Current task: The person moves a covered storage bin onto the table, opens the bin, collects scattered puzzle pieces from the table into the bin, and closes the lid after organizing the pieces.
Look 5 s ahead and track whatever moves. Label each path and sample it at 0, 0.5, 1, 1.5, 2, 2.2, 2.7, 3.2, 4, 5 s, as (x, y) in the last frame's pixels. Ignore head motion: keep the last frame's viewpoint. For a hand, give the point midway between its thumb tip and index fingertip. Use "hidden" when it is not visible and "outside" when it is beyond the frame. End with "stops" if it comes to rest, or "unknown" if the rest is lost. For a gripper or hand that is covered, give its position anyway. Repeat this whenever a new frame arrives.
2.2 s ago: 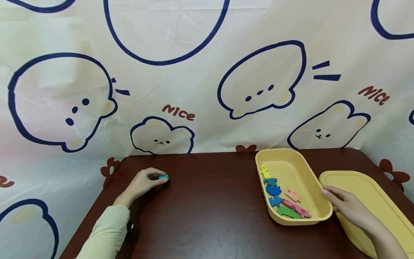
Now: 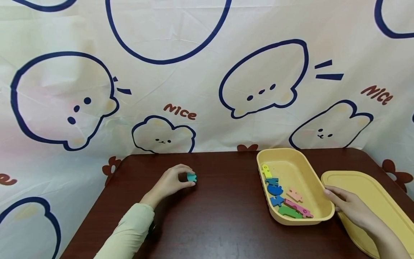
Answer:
teal puzzle piece: (192, 178) (203, 178) (213, 177) (222, 175) (231, 173) (236, 173) (246, 171) (257, 171) (274, 175) (276, 186)
left hand: (191, 179) (201, 179) (212, 178) (221, 176) (230, 175) (234, 174) (245, 172) (257, 172) (274, 179) (278, 179)

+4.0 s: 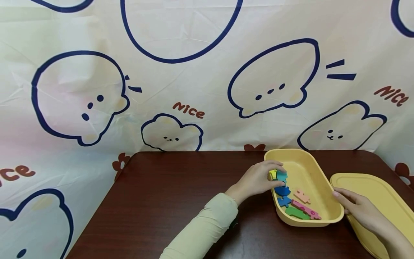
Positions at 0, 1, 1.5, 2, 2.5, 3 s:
teal puzzle piece: (281, 176) (283, 186) stops
left hand: (281, 179) (285, 179) (282, 175) (269, 178) (257, 187) (251, 192)

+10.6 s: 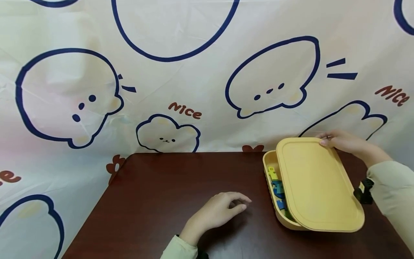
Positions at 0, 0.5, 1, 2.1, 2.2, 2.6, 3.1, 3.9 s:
yellow plastic bin lid: (317, 182) (305, 184) (305, 187) (302, 186) stops
left hand: (245, 205) (245, 204) (245, 204) (251, 207) (252, 208) (255, 207) (259, 201) (267, 199)
right hand: (311, 141) (299, 145) (297, 148) (297, 151) (297, 150) (299, 151) (307, 148) (320, 154)

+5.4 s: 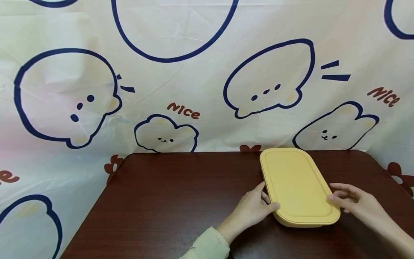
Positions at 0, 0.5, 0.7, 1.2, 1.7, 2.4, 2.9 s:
left hand: (268, 192) (271, 194) (270, 192) (266, 180) (265, 178) (264, 172) (262, 168)
right hand: (326, 188) (324, 193) (324, 192) (319, 179) (314, 176) (311, 170) (306, 164)

